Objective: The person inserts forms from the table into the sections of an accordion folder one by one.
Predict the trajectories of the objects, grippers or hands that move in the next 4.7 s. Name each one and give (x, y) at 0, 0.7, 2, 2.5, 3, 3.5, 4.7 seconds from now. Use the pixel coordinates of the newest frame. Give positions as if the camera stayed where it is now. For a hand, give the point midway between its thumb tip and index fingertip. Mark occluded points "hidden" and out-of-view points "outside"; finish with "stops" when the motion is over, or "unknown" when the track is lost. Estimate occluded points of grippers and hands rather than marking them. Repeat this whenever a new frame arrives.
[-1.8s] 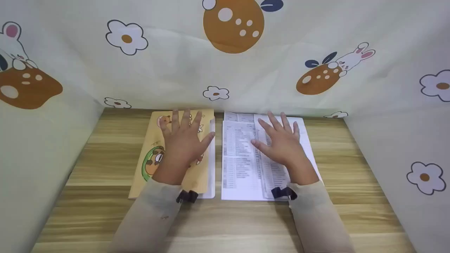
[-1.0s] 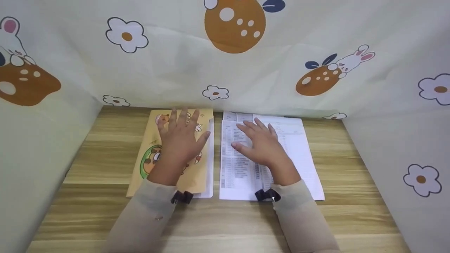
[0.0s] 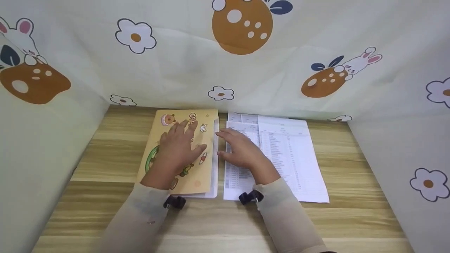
left hand: (198, 135) (212, 153) (214, 148) (214, 140) (213, 138) (208, 133) (177, 115)
right hand: (214, 145) (213, 157) (214, 159) stops

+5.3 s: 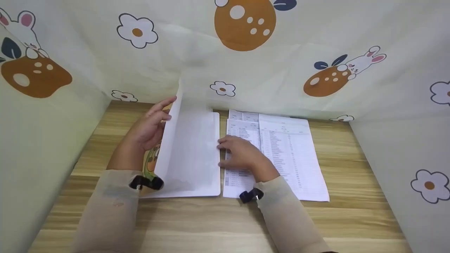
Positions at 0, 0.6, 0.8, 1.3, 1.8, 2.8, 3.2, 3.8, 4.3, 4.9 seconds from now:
yellow cartoon accordion folder: (184, 149) (184, 147) (184, 147) (186, 148) (188, 148) (192, 148) stops
right hand: (216, 158) (218, 155) (218, 154) (221, 150) (244, 145) (298, 150) (302, 152) (307, 153) (310, 154) (313, 156)

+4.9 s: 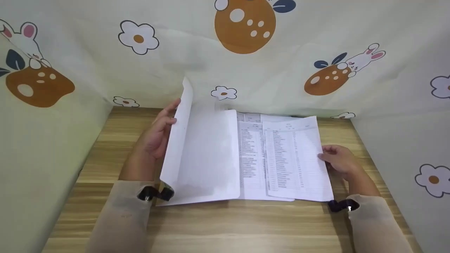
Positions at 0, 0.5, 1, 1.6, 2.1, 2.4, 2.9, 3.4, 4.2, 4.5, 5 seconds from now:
yellow cartoon accordion folder: (198, 153) (199, 153) (199, 154) (199, 154) (190, 154) (188, 154) (193, 155) (197, 155) (201, 155) stops
white printed form: (295, 157) (295, 149) (292, 139) (265, 130) (238, 128) (231, 129) (218, 133) (210, 135) (202, 137) (199, 139) (198, 140)
right hand: (316, 154) (318, 147) (315, 135) (295, 119) (270, 113) (261, 109) (245, 110) (233, 115) (216, 122) (213, 125) (210, 128)

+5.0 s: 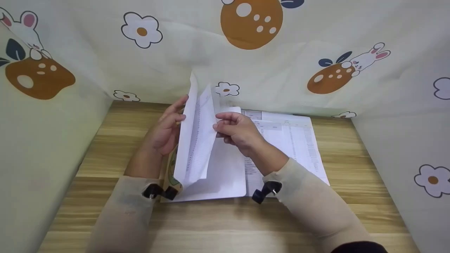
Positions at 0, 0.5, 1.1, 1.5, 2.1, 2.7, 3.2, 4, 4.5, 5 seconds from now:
white printed form with center crease: (254, 164) (254, 164) (254, 164) (254, 164) (254, 164) (258, 158) (259, 158) (261, 157) (264, 157) (273, 151)
right hand: (212, 124) (221, 122) (265, 124) (280, 128) (285, 139) (277, 151) (276, 152) (283, 147) (288, 149) (296, 146)

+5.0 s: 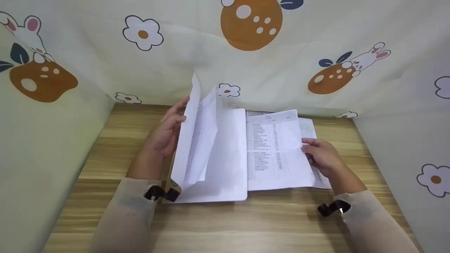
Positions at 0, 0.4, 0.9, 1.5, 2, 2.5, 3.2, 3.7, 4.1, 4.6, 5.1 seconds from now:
white printed form with center crease: (274, 151) (283, 147) (286, 142) (277, 136) (266, 133) (252, 138) (247, 137) (238, 138) (229, 138) (224, 140) (222, 142)
right hand: (298, 147) (306, 143) (310, 139) (303, 133) (294, 129) (283, 130) (277, 127) (268, 130) (258, 130) (244, 131) (236, 133)

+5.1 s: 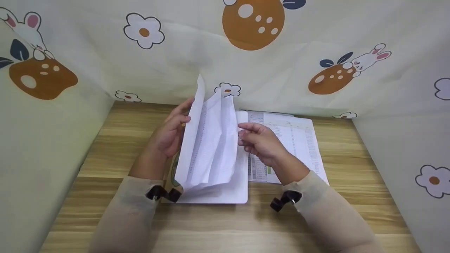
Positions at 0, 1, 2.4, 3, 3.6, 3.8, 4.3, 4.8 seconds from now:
right hand: (236, 133) (231, 139) (302, 133) (309, 136) (309, 145) stops

